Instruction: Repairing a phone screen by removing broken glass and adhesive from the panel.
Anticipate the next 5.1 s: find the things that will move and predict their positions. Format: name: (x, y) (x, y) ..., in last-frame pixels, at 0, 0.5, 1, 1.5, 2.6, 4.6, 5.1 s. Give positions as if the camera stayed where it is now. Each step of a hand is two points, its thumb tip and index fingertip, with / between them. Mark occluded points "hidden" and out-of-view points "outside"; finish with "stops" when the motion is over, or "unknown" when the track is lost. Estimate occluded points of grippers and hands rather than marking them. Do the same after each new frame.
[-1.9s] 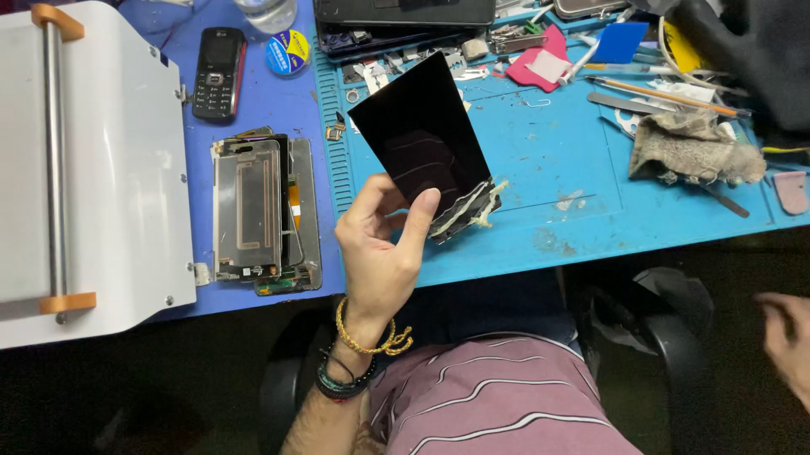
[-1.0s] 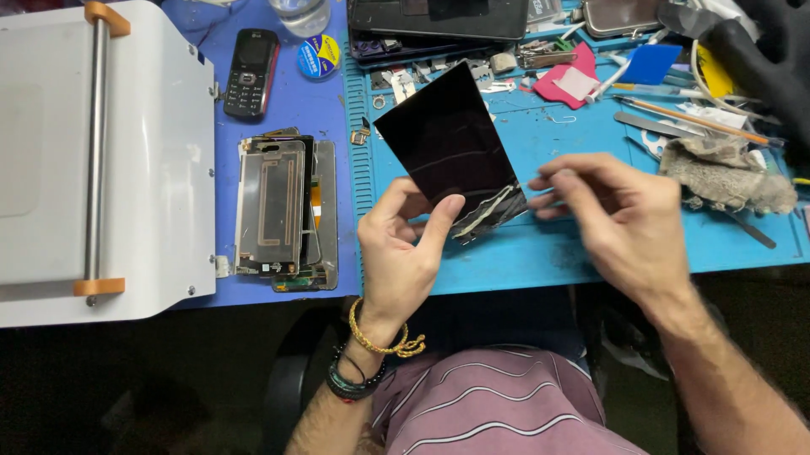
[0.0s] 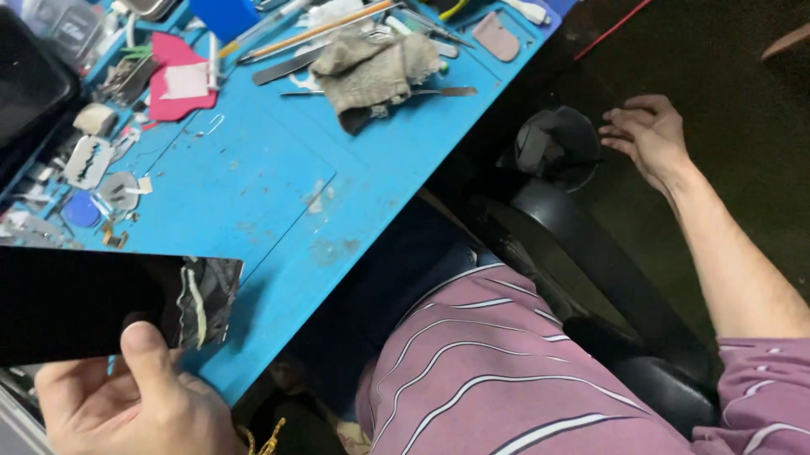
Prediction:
black phone screen panel: (108, 305) (114, 313) (80, 344) (109, 352) (104, 338) (78, 335) (84, 330)
thin strip of whitish adhesive: (197, 305) (196, 312) (186, 344) (148, 317) (187, 293) hidden hidden
left hand: (134, 324)/(104, 330) (133, 330)/(102, 330) (142, 364)/(124, 379) (151, 357)/(119, 357) (142, 347)/(137, 345) (150, 319)/(102, 320) unknown
right hand: (615, 115)/(630, 105) (658, 132)/(648, 110) (271, 300)/(272, 284) (195, 338)/(203, 316) (202, 323)/(236, 340) (620, 73)/(636, 82) (636, 137)/(638, 137)

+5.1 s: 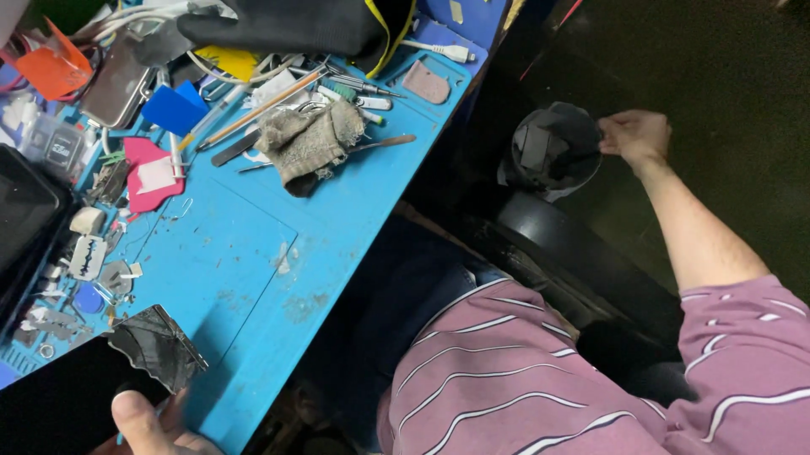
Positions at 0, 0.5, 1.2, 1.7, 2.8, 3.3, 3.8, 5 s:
black phone screen panel: (42, 453) (50, 445) outside outside outside outside outside outside
right hand: (600, 124)/(602, 124) (578, 93)/(573, 106) (118, 402)/(151, 403) (145, 390)/(125, 375) outside unknown

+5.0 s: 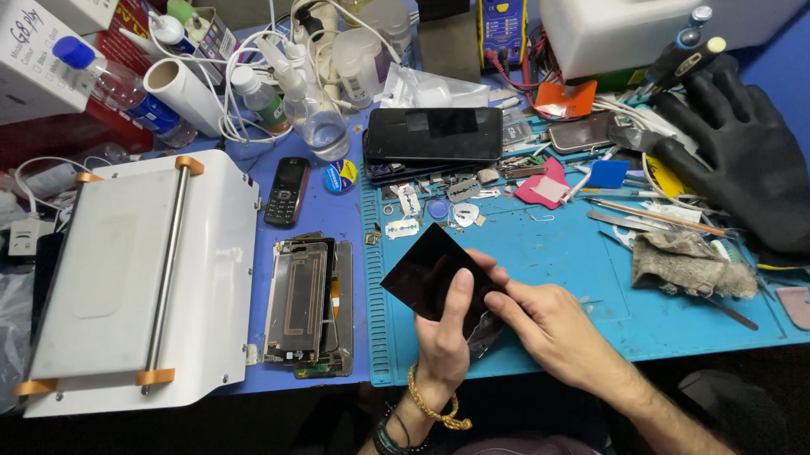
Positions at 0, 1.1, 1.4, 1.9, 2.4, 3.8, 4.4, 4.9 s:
left hand: (464, 272)/(490, 265) (451, 264)/(479, 263) (460, 266)/(483, 262) (454, 270)/(483, 271) (448, 271)/(475, 270) (454, 272)/(484, 276) (440, 258)/(469, 265) (439, 269)/(472, 268)
right hand: (492, 298)/(521, 325) (502, 295)/(508, 315) (507, 290)/(487, 291) (500, 304)/(495, 308) (498, 296)/(493, 302) (500, 309)/(493, 322) (506, 301)/(495, 319) (500, 291)/(495, 312)

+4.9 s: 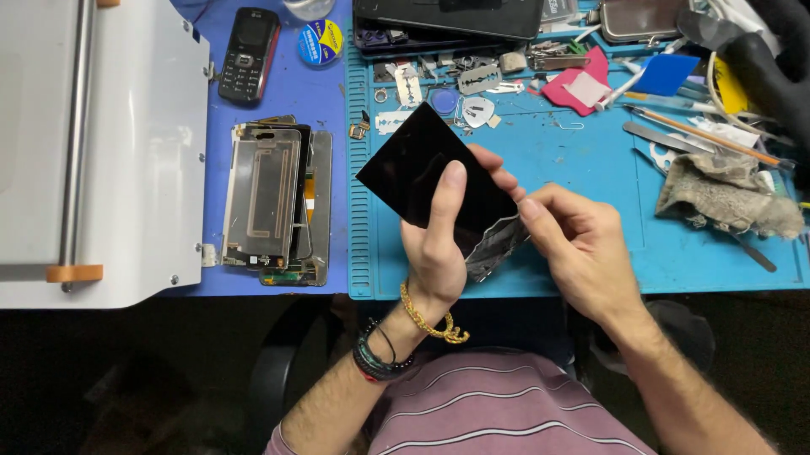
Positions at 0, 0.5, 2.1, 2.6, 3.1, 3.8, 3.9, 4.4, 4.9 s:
black phone screen panel: (443, 191) (439, 191) (450, 209) (448, 208) (448, 201) (441, 207) (447, 211) (433, 210) (434, 206)
left hand: (457, 167)/(497, 170) (448, 160)/(488, 161) (467, 176)/(498, 183) (464, 173)/(497, 179) (465, 173)/(494, 173) (464, 191)/(495, 181) (476, 198)/(504, 186) (460, 200)/(480, 175) (445, 182)/(482, 178)
right hand: (520, 202)/(509, 226) (517, 212)/(495, 216) unknown

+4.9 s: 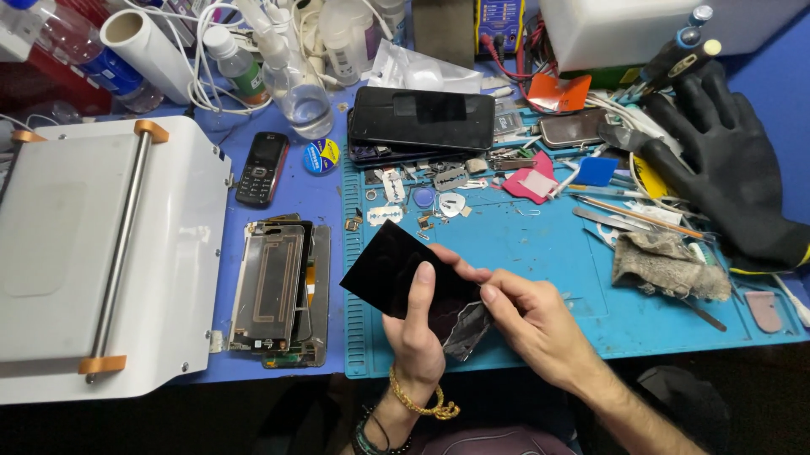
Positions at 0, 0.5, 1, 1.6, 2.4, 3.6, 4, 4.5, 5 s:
black phone screen panel: (416, 288) (417, 291) (407, 290) (411, 292) (418, 305) (412, 290) stops
left hand: (423, 268)/(454, 263) (424, 267)/(453, 264) (409, 267)/(438, 264) (422, 273)/(449, 269) (436, 285)/(462, 278) (422, 271)/(447, 264) (429, 272)/(451, 263) (424, 270)/(448, 265) (421, 271)/(444, 264)
right hand: (480, 295)/(464, 288) (494, 285)/(482, 305) (504, 282)/(485, 295) (488, 293)/(476, 310) (482, 299)/(467, 305) (486, 304)/(469, 307) (481, 295)/(485, 316) (488, 302)/(479, 308) (487, 305)/(472, 310)

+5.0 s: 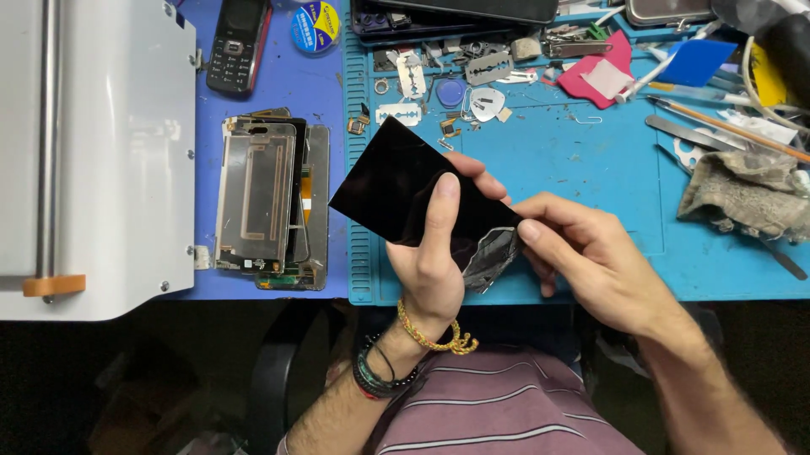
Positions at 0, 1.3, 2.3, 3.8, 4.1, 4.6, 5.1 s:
left hand: (448, 180)/(478, 173) (459, 178)/(481, 166) (449, 175)/(473, 168) (444, 169)/(467, 162) (454, 174)/(478, 167) (448, 176)/(472, 169) (419, 170)/(441, 162)
right hand: (523, 226)/(501, 231) (515, 214)/(511, 237) (537, 215)/(505, 212) (526, 216)/(501, 207) (517, 210)/(508, 219) (528, 226)/(496, 211) (541, 218)/(514, 204)

